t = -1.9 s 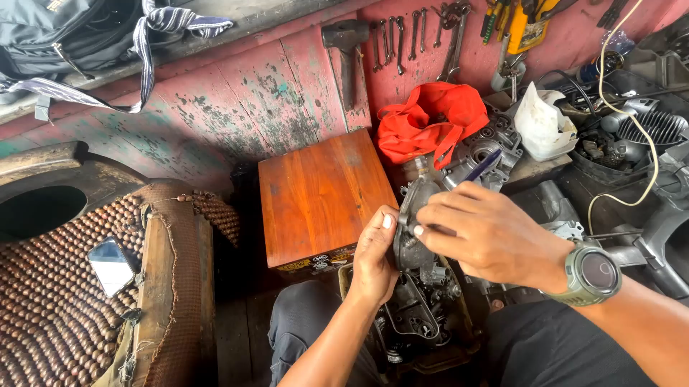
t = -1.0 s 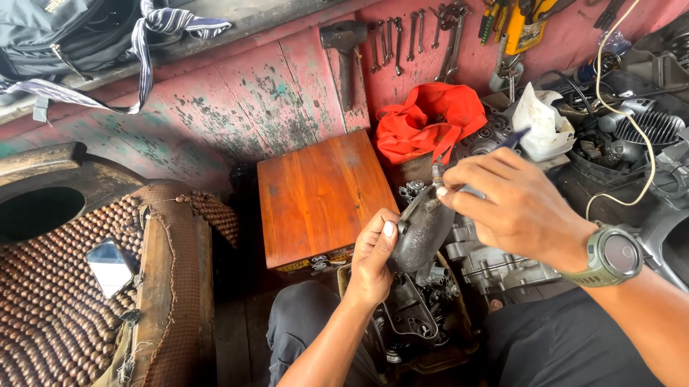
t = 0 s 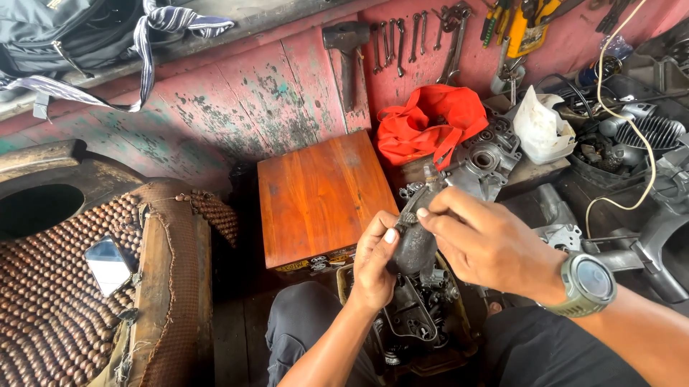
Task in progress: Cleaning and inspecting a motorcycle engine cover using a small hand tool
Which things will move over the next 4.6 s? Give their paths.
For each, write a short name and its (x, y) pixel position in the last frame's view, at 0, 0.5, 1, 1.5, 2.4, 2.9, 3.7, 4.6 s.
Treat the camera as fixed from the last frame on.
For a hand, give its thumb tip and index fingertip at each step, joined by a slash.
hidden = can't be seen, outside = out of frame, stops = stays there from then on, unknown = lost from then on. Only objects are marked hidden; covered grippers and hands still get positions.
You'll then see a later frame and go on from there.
round grey metal engine cover: (416, 234) (417, 229) (411, 228) (415, 221) (416, 217) (419, 218) (413, 230) (427, 224)
small blue-handled brush: (450, 218) (460, 194) (454, 209) (463, 198) (466, 200) (468, 199) (485, 188) (484, 191)
left hand: (394, 233)/(397, 242) (392, 237)/(395, 244) (389, 240)/(389, 248) (406, 252)/(400, 253) (423, 256)/(413, 257) (415, 252)/(404, 260) (367, 239)/(374, 212) (443, 255)/(420, 214)
right hand: (436, 226)/(423, 219) (437, 210)/(436, 205) (438, 218)/(426, 209) (448, 194)/(448, 197) (449, 195)/(455, 196) (449, 195)/(453, 190) (471, 183)/(473, 169) (463, 192)/(462, 178)

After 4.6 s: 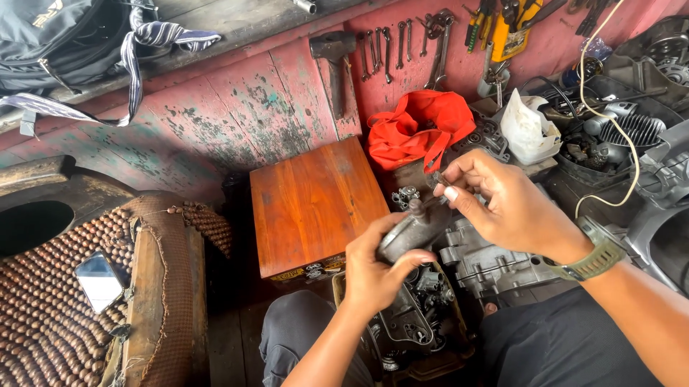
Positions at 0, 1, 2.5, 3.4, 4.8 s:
round grey metal engine cover: (416, 229) (411, 214) (406, 211) stops
small blue-handled brush: (469, 195) (459, 223) (467, 221) (464, 228) (472, 212)
left hand: (432, 259)/(409, 219) (416, 239)/(398, 239) (412, 237)/(398, 240) (414, 236)/(400, 238) (408, 235)/(388, 239)
right hand: (449, 196)/(448, 183) (431, 224)/(448, 226) (427, 215)/(433, 233) (426, 221)/(434, 243) (445, 211)/(448, 202)

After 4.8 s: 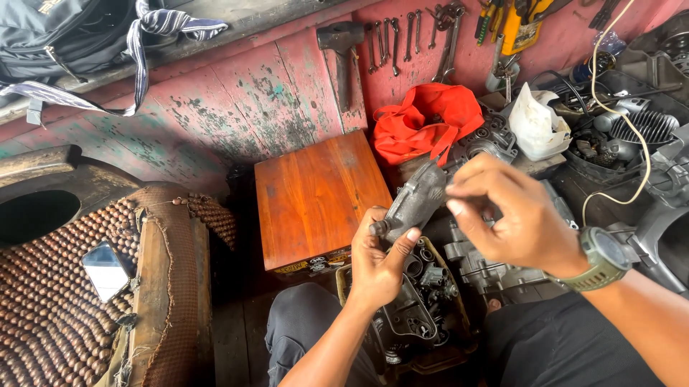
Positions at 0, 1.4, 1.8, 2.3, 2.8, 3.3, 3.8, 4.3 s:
right hand: (454, 205)/(458, 196) (441, 216)/(424, 212) (432, 229)/(428, 223) (436, 224)/(437, 222) (439, 214)/(449, 209) (430, 220)/(447, 212) (433, 225)/(442, 224) (431, 226)/(441, 225)

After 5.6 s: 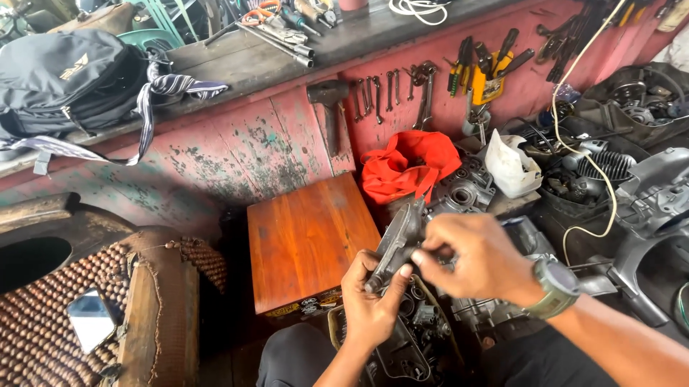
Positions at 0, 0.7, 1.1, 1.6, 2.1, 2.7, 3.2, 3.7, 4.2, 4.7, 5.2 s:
round grey metal engine cover: (399, 241) (394, 243) (396, 244) (393, 246) (392, 248) (395, 247) (398, 248) (394, 257) (395, 261) (401, 269) (398, 267)
small blue-handled brush: (456, 239) (449, 252) (454, 247) (454, 248) (451, 250) (461, 238) (461, 247) (465, 239) (470, 235) (472, 235) (479, 231)
left hand: (406, 266)/(379, 283) (401, 270)/(374, 287) (404, 268)/(373, 287) (403, 270)/(374, 287) (402, 271)/(375, 288) (406, 270)/(376, 288) (407, 273)/(373, 289) (396, 279)/(365, 291) (402, 282)/(365, 292) (410, 291)/(372, 295) (403, 287)/(365, 294)
right hand: (416, 255)/(433, 252) (402, 271)/(428, 269) (401, 265)/(432, 261) (400, 268)/(428, 264) (398, 273)/(429, 268) (411, 256)/(436, 253) (407, 268)/(435, 261) (421, 251)/(446, 244) (426, 253)/(451, 253) (426, 273)/(453, 264) (434, 253)/(461, 250)

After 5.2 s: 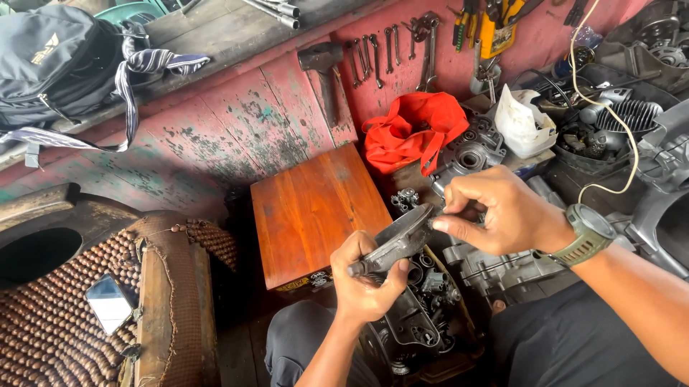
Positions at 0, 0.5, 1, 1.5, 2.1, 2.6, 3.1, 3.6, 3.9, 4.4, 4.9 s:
round grey metal engine cover: (398, 241) (407, 237) (403, 224) (400, 223) (398, 220) stops
small blue-handled brush: (484, 198) (489, 184) (492, 175) (484, 178) (469, 164) (454, 188) (466, 176) (454, 193) (454, 191) (455, 186) (468, 183)
left hand: (405, 260)/(366, 270) (399, 254)/(369, 265) (354, 220)/(373, 209) (345, 219)/(368, 210) (346, 216)/(370, 204) (353, 215)/(377, 206) (347, 219)/(369, 210) stops
right hand: (435, 225)/(465, 219) (462, 192)/(474, 190) (470, 173)/(470, 164) (460, 177)/(455, 171) (444, 175)/(436, 196) (434, 206)/(419, 219) (431, 188)/(432, 202) (435, 209)/(417, 225) (435, 211)/(416, 222) (435, 206)/(416, 215) (433, 188)/(431, 202)

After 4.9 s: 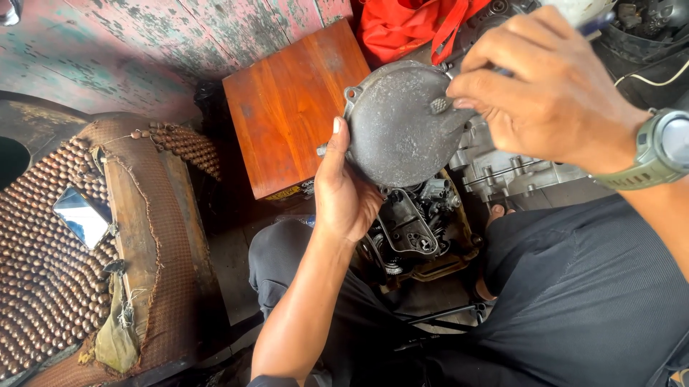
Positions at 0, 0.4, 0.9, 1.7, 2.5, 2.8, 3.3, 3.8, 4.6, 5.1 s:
round grey metal engine cover: (403, 124) (400, 124) (400, 123) (404, 124) (403, 121) (393, 118) (409, 128) (467, 182) (458, 173) (430, 141)
small blue-handled brush: (521, 65) (510, 73) (508, 71) (505, 66) (544, 36) (575, 27) (552, 69) (520, 130) (538, 97) (502, 115)
left hand: (340, 121)/(372, 107) (337, 119)/(368, 102) (337, 120)/(368, 100) (333, 119)/(376, 100) (320, 119)/(363, 93) (308, 116)/(353, 90) (331, 118)/(383, 97) (380, 142)/(411, 96) (459, 206)/(436, 153) (441, 172)/(393, 152)
right hand: (464, 75)/(459, 96) (467, 86)/(451, 108) (456, 91)/(449, 111) (478, 93)/(449, 110) (517, 37)/(516, 28) (544, 33)/(545, 22) (495, 93)/(470, 61) (464, 146)/(447, 127) (526, 111)/(521, 75) (491, 121)/(452, 91)

